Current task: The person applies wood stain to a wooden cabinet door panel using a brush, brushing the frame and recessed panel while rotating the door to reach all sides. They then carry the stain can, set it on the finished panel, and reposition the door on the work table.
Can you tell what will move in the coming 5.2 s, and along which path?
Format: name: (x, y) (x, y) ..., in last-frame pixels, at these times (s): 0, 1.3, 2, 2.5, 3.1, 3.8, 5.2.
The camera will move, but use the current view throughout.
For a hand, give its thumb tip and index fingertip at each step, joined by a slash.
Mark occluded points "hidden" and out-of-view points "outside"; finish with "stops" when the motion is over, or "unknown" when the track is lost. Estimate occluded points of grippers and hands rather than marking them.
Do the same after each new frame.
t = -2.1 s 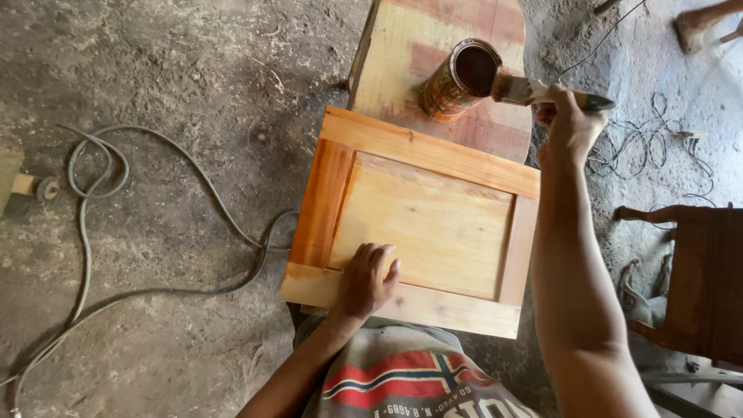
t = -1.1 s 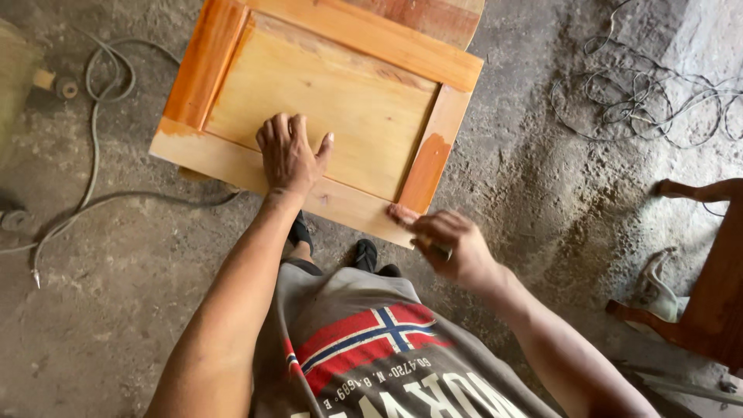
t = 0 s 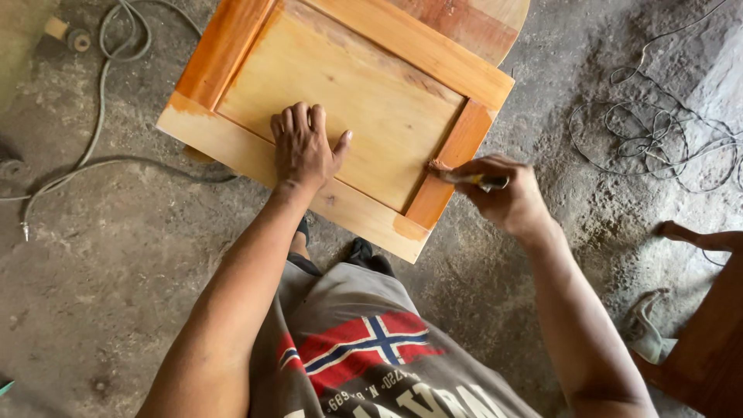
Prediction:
wooden cabinet door panel: (339, 107) (332, 108) (357, 118) (353, 120) (347, 115) (337, 120) (316, 104)
paintbrush with yellow and black handle: (467, 176) (281, 129) (298, 220) (212, 199) (211, 193) (323, 246) (419, 279)
left hand: (350, 134)/(320, 115) (139, 167)/(129, 151) (164, 146)/(174, 157) (174, 165)/(181, 174) (96, 135)/(175, 137) (103, 148)/(130, 133) (226, 214)/(229, 154)
right hand: (459, 179)/(457, 171) (271, 137)/(279, 132) (299, 230)/(301, 218) (219, 211)/(221, 196) (190, 189)/(197, 181) (324, 251)/(324, 246) (415, 273)/(423, 271)

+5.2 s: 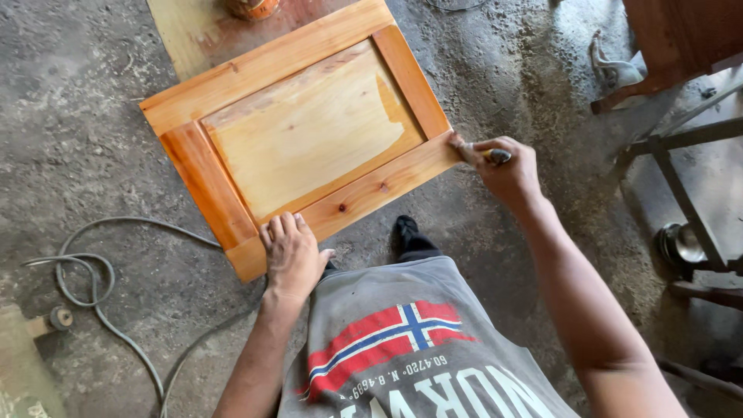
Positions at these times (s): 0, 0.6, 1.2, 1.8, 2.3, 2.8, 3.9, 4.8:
wooden cabinet door panel: (309, 132) (321, 111) (325, 104) (325, 107) (327, 108) (335, 102) (338, 102) (344, 92)
paintbrush with yellow and black handle: (478, 152) (488, 107) (483, 90) (435, 12) outside outside (487, 114) (486, 145)
left hand: (333, 252)/(295, 217) (374, 141)/(335, 136) (363, 150)/(327, 146) (363, 148)/(324, 142) (365, 148)/(329, 145) (373, 144)/(337, 139) (371, 142)/(337, 137) (323, 247)/(300, 244)
right hand: (472, 151)/(475, 145) (488, 115)/(483, 105) (487, 89)/(480, 87) (437, 13)/(433, 12) outside outside (494, 114)/(485, 113) (479, 149)/(482, 143)

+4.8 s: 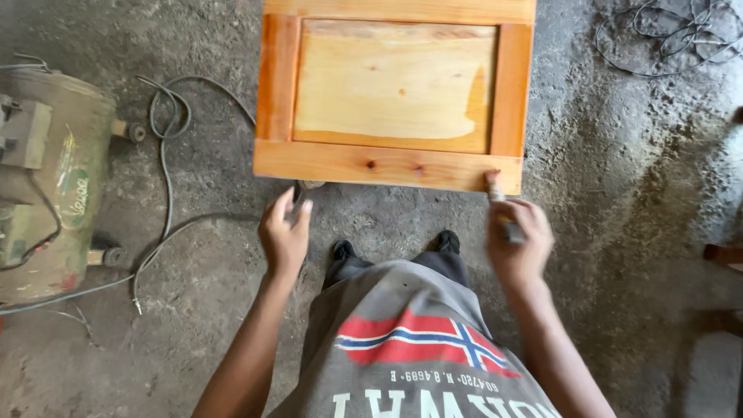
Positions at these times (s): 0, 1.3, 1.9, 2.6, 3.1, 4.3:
paintbrush with yellow and black handle: (503, 209) (515, 162) outside outside (509, 114) (368, 107)
left hand: (308, 206)/(291, 191) (284, 182)/(293, 191) (258, 219)/(238, 214) (267, 208)/(247, 202) (239, 192)/(228, 183) (266, 172)/(261, 164)
right hand: (494, 208)/(500, 204) (501, 159)/(511, 155) outside outside (509, 99)/(508, 100) (399, 107)/(393, 105)

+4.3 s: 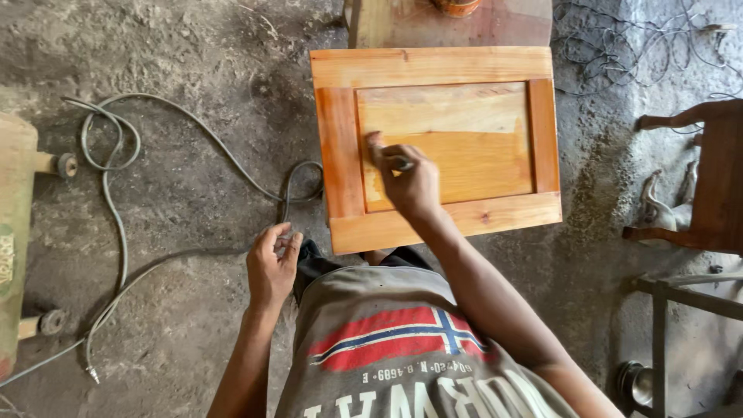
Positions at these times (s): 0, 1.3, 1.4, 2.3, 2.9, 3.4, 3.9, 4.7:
paintbrush with yellow and black handle: (388, 157) (411, 120) (476, 115) (544, 171) (513, 157) (510, 176) (517, 219) (576, 257)
left hand: (298, 235)/(287, 225) (286, 233)/(274, 225) (287, 232)/(276, 224) (303, 229)/(292, 220) (314, 231)/(303, 221) (303, 236)/(294, 226) (301, 242)/(296, 233) (345, 253)/(335, 222)
right hand: (420, 158)/(413, 155) (415, 120)/(416, 119) (472, 110)/(468, 112) (535, 152)/(540, 165) (505, 156)/(503, 154) (498, 167)/(488, 176) (516, 208)/(511, 207) (571, 257)/(571, 254)

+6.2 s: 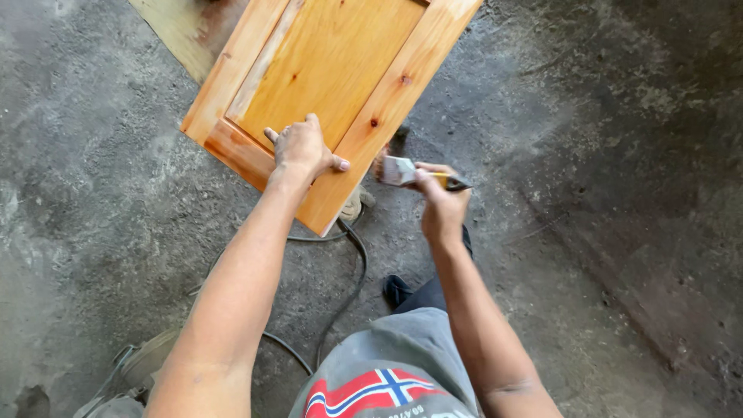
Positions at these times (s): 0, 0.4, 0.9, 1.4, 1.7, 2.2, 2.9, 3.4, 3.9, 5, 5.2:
wooden cabinet door panel: (330, 64) (324, 71) (321, 82) (320, 89) (320, 91) (322, 86) (327, 66) (323, 60) stops
paintbrush with yellow and black handle: (420, 175) (378, 237) (398, 226) (382, 254) (370, 270) (406, 211) (474, 38) outside (479, 84) (188, 202) (300, 148)
left hand: (347, 168)/(312, 129) (353, 166)/(316, 127) (355, 166)/(318, 122) (355, 166)/(318, 121) (356, 166)/(318, 118) (357, 166)/(320, 119) (348, 176)/(313, 134) (349, 205)/(323, 185) (294, 308)/(273, 302) (284, 314)/(272, 311) (286, 282)/(263, 277)
right hand: (434, 155)/(432, 150) (391, 227)/(393, 221) (391, 237)/(391, 228) (361, 276)/(359, 267) (354, 284)/(351, 277) (384, 236)/(380, 232) (473, 33)/(469, 23) (462, 1)/(471, 6) (477, 76)/(477, 73) (200, 206)/(177, 202) (306, 154)/(294, 144)

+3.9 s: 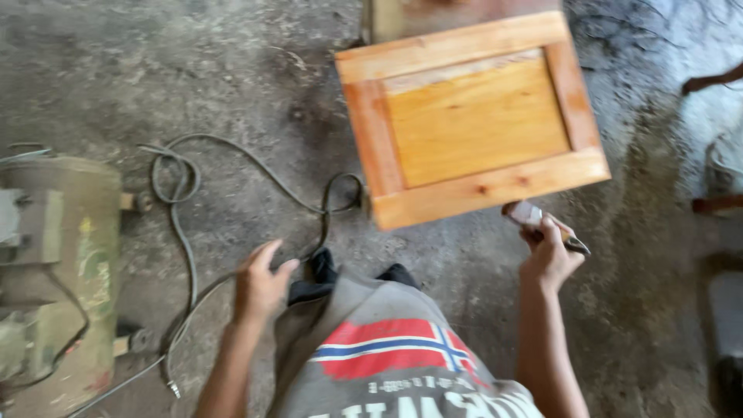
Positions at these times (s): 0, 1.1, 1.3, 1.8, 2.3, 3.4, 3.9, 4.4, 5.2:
wooden cabinet door panel: (474, 118) (474, 118) (474, 118) (476, 118) (476, 112) (477, 115) (477, 115) (477, 115) (492, 97)
paintbrush with yellow and black handle: (546, 226) (310, 127) (434, 175) (646, 230) (655, 212) (699, 239) (697, 227) (683, 218) (668, 174)
left hand: (290, 260)/(276, 241) (259, 250)/(247, 238) (294, 232)/(276, 212) (477, 197)/(481, 167) (486, 192)/(476, 158) (528, 76)/(524, 46) (530, 36)/(523, 31) (499, 86)/(490, 95) (503, 158)/(498, 142)
right hand: (549, 221)/(550, 219) (314, 138)/(302, 119) (432, 181)/(434, 170) (639, 225)/(649, 227) (649, 210)/(658, 207) (693, 239)/(704, 233) (691, 227)/(701, 221) (677, 218)/(687, 211) (661, 174)/(670, 165)

